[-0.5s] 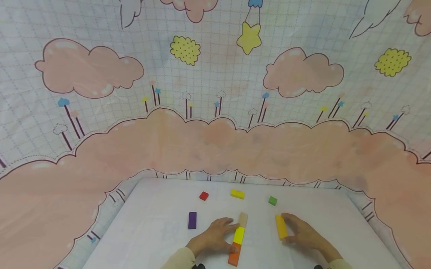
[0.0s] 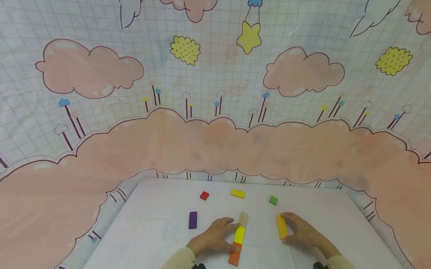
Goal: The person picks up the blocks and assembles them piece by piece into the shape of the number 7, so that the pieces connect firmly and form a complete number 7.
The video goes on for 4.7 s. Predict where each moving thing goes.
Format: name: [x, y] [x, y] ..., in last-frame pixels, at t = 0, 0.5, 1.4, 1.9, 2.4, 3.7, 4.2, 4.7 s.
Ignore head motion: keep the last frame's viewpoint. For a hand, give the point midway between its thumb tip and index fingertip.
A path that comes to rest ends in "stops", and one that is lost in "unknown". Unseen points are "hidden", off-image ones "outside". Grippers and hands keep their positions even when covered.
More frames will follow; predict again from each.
long amber-yellow block: [282, 227] [282, 229] [280, 231] [281, 231] [281, 230] [270, 215] [264, 210] [260, 207]
right hand: [276, 228] [278, 224] [277, 229] [277, 231] [277, 230] [266, 212] [261, 208] [257, 205]

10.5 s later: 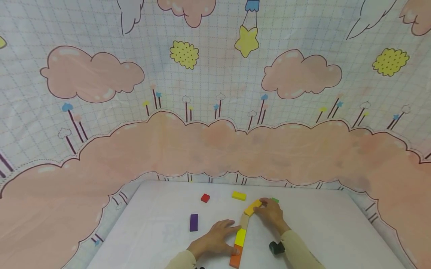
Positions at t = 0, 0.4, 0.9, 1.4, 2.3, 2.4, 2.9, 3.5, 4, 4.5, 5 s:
plain wooden block: [244, 221] [244, 221] [244, 221] [244, 221] [246, 224] [246, 225] [248, 227] stops
bright yellow block: [240, 237] [240, 237] [240, 237] [240, 237] [242, 241] [242, 241] [243, 244] stops
dark orange block: [236, 256] [236, 256] [236, 256] [236, 256] [237, 259] [238, 260] [239, 262] stops

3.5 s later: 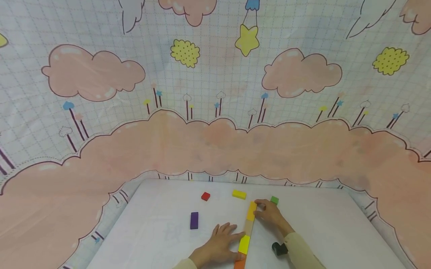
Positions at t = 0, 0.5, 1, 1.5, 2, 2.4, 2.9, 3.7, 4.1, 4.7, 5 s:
left hand: [241, 245] [241, 245] [240, 234] [242, 224] [246, 222] stops
right hand: [251, 207] [250, 208] [250, 208] [250, 208] [251, 208] [251, 207] [251, 207] [262, 197] [269, 194] [273, 197] [273, 199]

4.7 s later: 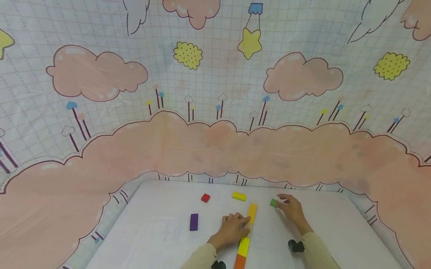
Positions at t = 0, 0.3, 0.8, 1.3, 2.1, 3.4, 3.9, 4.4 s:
small green block: [274, 203] [274, 203] [274, 203] [274, 202] [269, 199] [258, 200] stops
right hand: [273, 199] [273, 201] [272, 204] [273, 204] [267, 200] [256, 199] stops

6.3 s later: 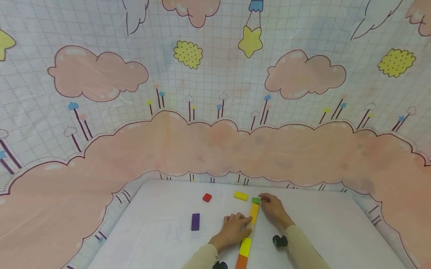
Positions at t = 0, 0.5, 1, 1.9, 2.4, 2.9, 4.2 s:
left hand: [248, 224] [248, 224] [248, 224] [248, 222] [242, 210] [237, 198] [234, 193]

